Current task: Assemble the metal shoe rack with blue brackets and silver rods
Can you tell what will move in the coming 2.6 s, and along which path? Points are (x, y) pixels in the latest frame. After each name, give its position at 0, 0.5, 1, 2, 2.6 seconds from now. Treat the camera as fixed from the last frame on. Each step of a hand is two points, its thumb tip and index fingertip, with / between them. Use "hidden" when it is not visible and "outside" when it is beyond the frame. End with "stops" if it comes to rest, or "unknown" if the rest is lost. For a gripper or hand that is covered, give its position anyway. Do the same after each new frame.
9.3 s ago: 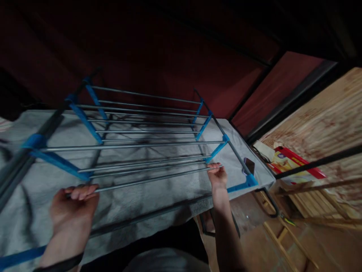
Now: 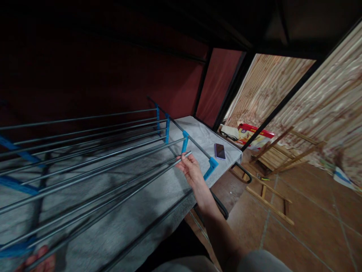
silver metal rod: (122, 202) (123, 203) (99, 221) (138, 138) (99, 225)
right hand: (182, 157)/(183, 158) (183, 157)/(184, 157) (180, 169)/(181, 169) (159, 189)/(156, 188) (174, 172)/(172, 170)

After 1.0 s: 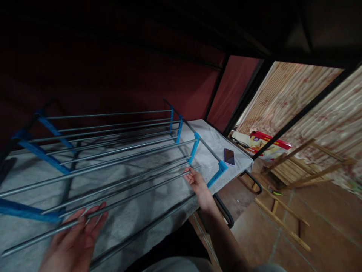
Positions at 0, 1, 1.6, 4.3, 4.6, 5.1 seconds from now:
silver metal rod: (116, 204) (159, 133) (118, 206) (137, 201) (143, 197) (150, 194)
right hand: (189, 169)/(190, 169) (170, 183)/(167, 182) (185, 170)/(183, 167) (203, 163)/(201, 166) (201, 165)/(201, 169) (209, 168)/(209, 169)

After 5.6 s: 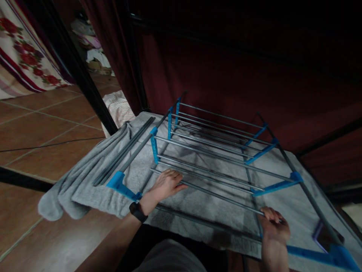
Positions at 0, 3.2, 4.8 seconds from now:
silver metal rod: (206, 192) (199, 190) (200, 191)
right hand: (280, 216)/(284, 223) (280, 208)/(274, 214) (284, 207)/(280, 212)

